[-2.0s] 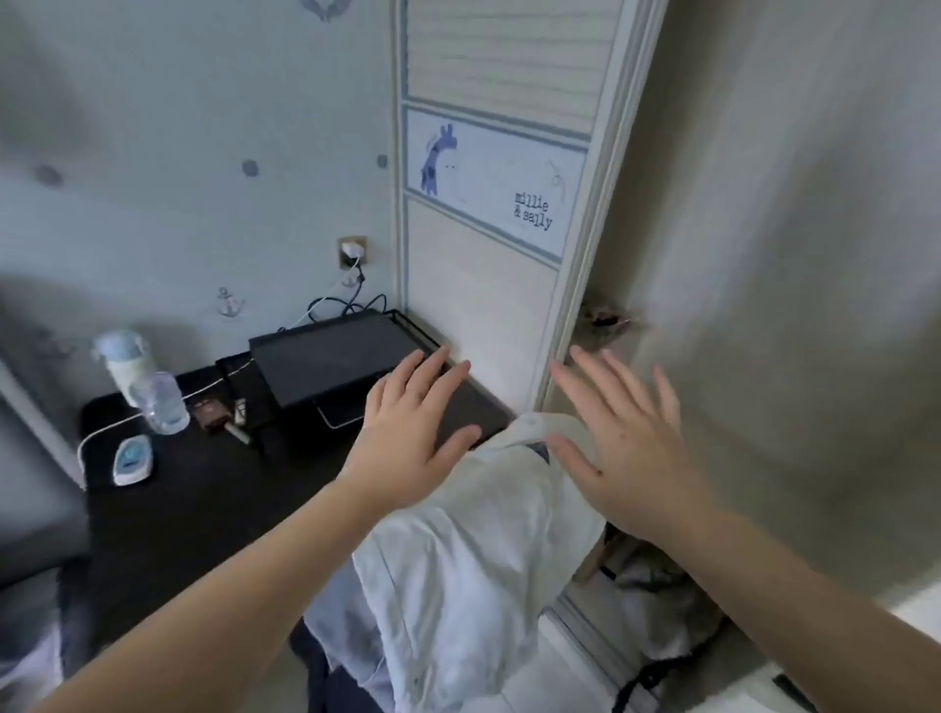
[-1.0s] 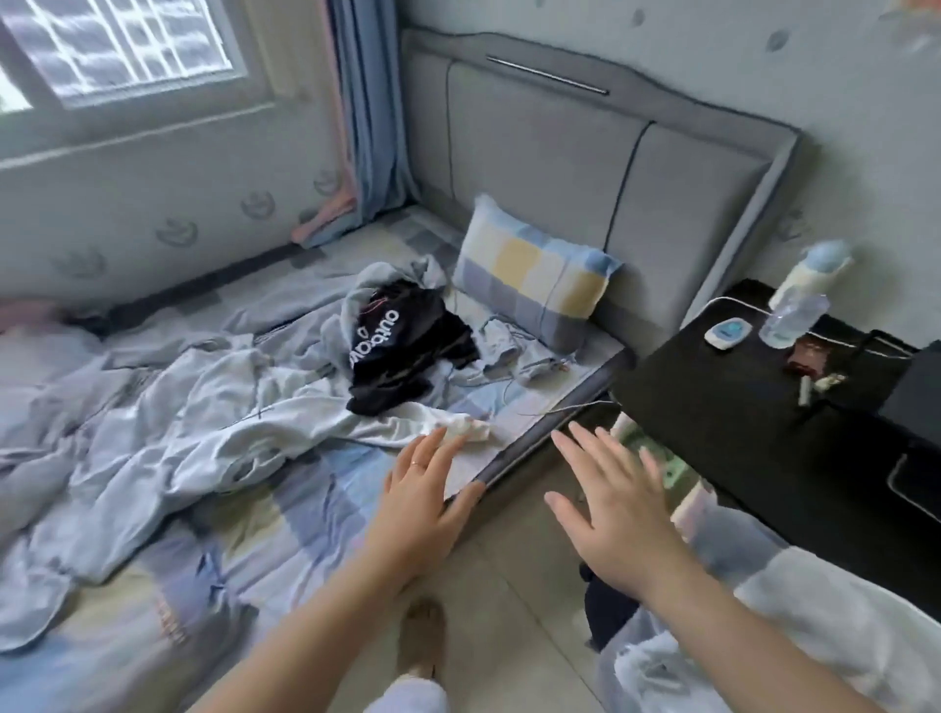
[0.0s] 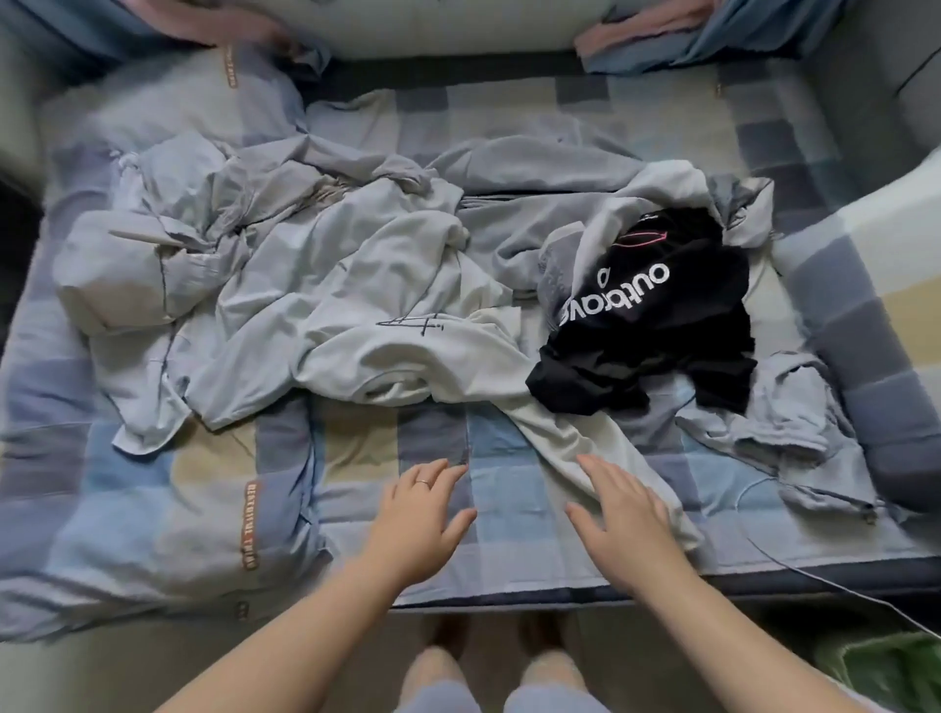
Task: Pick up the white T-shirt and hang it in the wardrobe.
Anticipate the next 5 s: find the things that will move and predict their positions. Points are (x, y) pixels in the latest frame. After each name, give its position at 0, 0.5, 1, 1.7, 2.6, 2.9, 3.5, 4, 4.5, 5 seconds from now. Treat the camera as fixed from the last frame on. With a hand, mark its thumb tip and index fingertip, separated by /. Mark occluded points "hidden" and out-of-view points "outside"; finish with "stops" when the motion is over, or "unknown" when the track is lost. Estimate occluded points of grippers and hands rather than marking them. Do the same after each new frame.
white long-sleeved shirt with red neck label: (434, 345) (434, 345) (413, 370) (442, 403) (475, 424) (603, 443) (610, 571) (257, 651) (232, 634) (301, 537)
left hand: (472, 503)/(460, 462) (405, 332)/(395, 312) (429, 403)/(415, 401) (429, 387)/(437, 360) (488, 444)/(461, 433) (542, 400)/(515, 349) (483, 268)/(463, 340) (273, 345)/(302, 361) (239, 336)/(264, 354) (246, 403)/(219, 404)
right hand: (571, 499)/(579, 450) (441, 344)/(442, 316) (449, 388)/(449, 392) (459, 374)/(453, 331) (533, 412)/(508, 395) (666, 379)/(640, 352) (683, 284)/(661, 211) (276, 548)/(347, 469) (290, 476)/(293, 477) (426, 386)/(407, 435)

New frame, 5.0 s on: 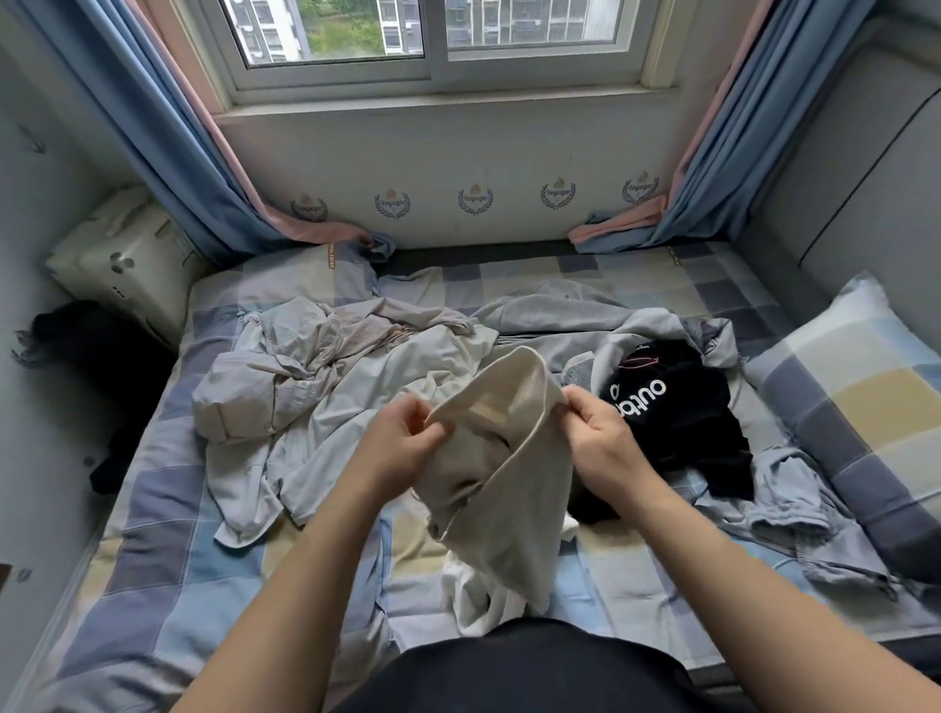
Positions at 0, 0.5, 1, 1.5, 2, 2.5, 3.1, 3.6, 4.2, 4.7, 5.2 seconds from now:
white long-sleeved shirt with red neck label: (500, 485) (524, 467) (479, 459) (502, 505) (468, 473) (499, 470) (490, 490) (490, 500) (541, 471) (507, 527) (478, 547)
left hand: (451, 428)/(435, 430) (445, 390)/(459, 389) (360, 337)/(375, 327) (545, 443)/(536, 404) (458, 346)/(470, 361) (476, 380)/(468, 379) (475, 383)/(494, 394) (414, 371)/(435, 383) (558, 485)/(515, 393) (455, 441)/(463, 443) (461, 445)/(480, 435)
right hand: (557, 407)/(553, 428) (524, 367)/(559, 365) (656, 463)/(648, 469) (542, 368)/(524, 358) (487, 504)/(488, 470) (529, 382)/(529, 406) (516, 481)/(528, 428) (533, 470)/(554, 496) (535, 338)/(535, 378) (544, 416)/(548, 412) (488, 514)/(487, 498)

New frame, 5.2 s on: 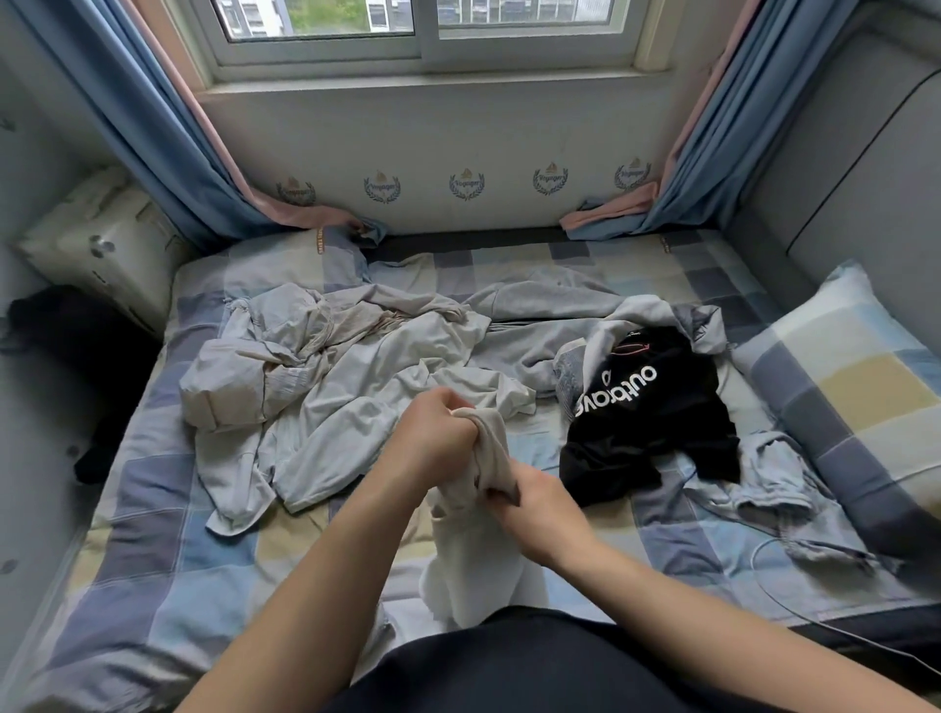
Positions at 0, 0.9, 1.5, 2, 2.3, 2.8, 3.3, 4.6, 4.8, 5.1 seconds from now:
white long-sleeved shirt with red neck label: (478, 529) (520, 496) (575, 520) (644, 652) outside hidden hidden hidden hidden hidden
left hand: (460, 428)/(479, 419) (504, 376)/(470, 408) (543, 478)/(540, 458) (576, 535)/(593, 541) outside unknown
right hand: (487, 497)/(485, 482) (608, 451)/(601, 456) (596, 427)/(594, 449) (836, 665)/(824, 640) outside unknown

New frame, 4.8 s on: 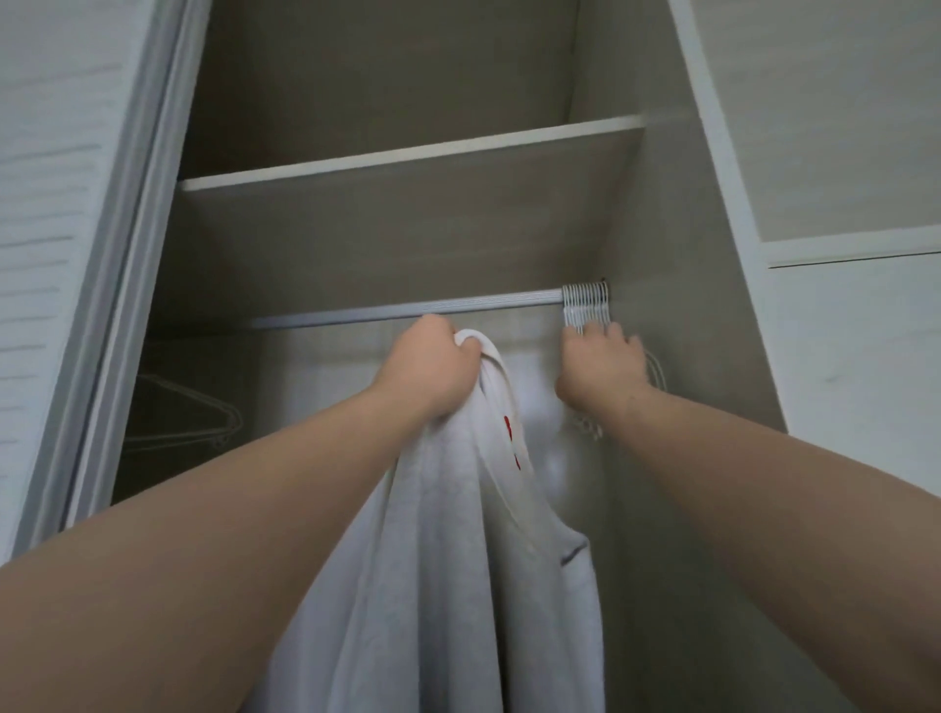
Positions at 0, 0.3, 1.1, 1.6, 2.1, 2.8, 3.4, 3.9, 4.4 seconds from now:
white long-sleeved shirt with red neck label: (456, 559) (459, 538) (426, 554) outside hidden hidden hidden hidden hidden
white wire hanger: hidden hidden (545, 303) (679, 314) hidden hidden hidden hidden hidden
left hand: (459, 336)/(453, 360) (463, 345)/(453, 367) (430, 314)/(420, 340) (435, 334)/(427, 379) outside unknown
right hand: (578, 373)/(576, 341) (596, 345)/(591, 337) (599, 286)/(603, 286) (881, 410)/(873, 443) unknown

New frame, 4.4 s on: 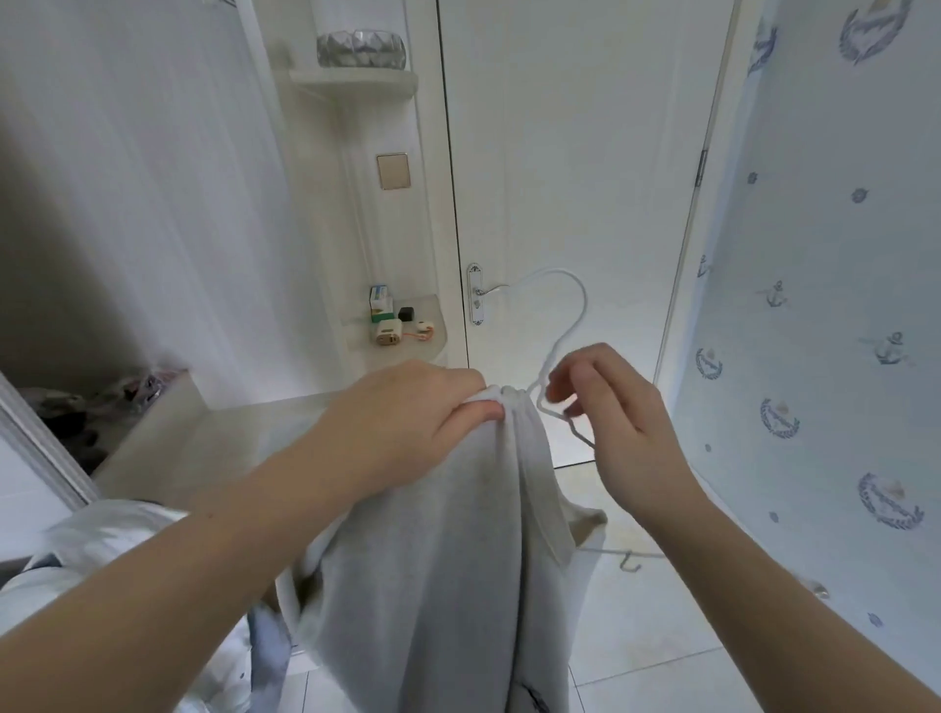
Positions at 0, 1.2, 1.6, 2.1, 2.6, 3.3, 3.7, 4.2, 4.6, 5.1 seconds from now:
white long-sleeved shirt with red neck label: (441, 566) outside outside outside outside outside outside outside (345, 706) outside
white wire hanger: (538, 434) (376, 591) (434, 602) (524, 601) (530, 613) (503, 639) (486, 596) (432, 498) (406, 492) (412, 572)
left hand: (501, 397)/(454, 423) (339, 573)/(291, 626) (407, 594)/(358, 639) (372, 596)/(363, 618) (368, 614)/(385, 604) (297, 587)/(320, 572) (370, 601)/(379, 595) (322, 558)/(333, 559) (295, 559)/(296, 569) (304, 600)/(312, 608)
right hand: (581, 372)/(556, 394) (540, 625)/(530, 611) (447, 611)/(444, 616) (514, 590)/(522, 600) (487, 584)/(511, 624) (471, 613)/(491, 656) (462, 583)/(466, 581) (394, 675)/(387, 661) (419, 681)/(432, 691) (475, 587)/(496, 592)

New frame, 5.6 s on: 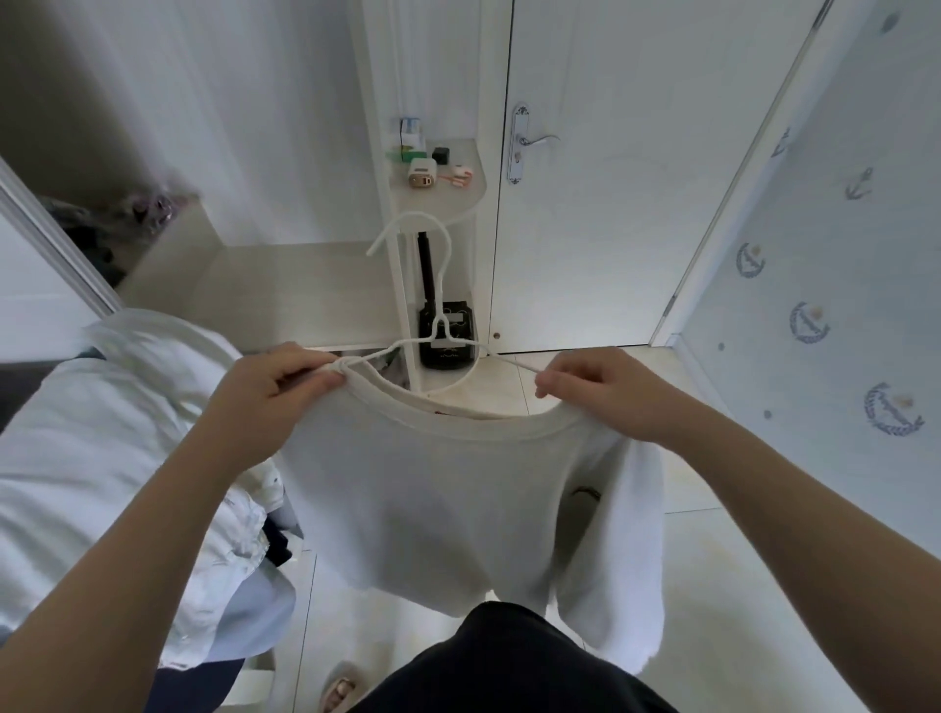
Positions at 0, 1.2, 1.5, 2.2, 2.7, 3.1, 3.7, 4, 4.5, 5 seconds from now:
white long-sleeved shirt with red neck label: (470, 507) (473, 492) (485, 487) (448, 501) (473, 490) (464, 467) (439, 484) (438, 497) (437, 467) (430, 421)
white wire hanger: (441, 356) (506, 360) (509, 354) (517, 347) (496, 339) (489, 323) (447, 316) (437, 322) (423, 292) (419, 281)
left hand: (340, 376)/(353, 375) (318, 369)/(334, 358) (318, 387)/(325, 380) (347, 347)/(347, 377) (344, 349)/(343, 365) (341, 342)/(342, 345) (320, 324)/(318, 330) (304, 324)/(307, 327) (301, 302)/(304, 311) (302, 292)/(302, 299)
right hand: (532, 374)/(540, 398) (540, 362)/(553, 391) (545, 354)/(557, 384) (549, 355)/(554, 385) (566, 373)/(552, 363) (613, 401)/(610, 401) (591, 392)/(569, 389) (594, 419)/(572, 420) (582, 400)/(583, 396) (541, 363)/(546, 349)

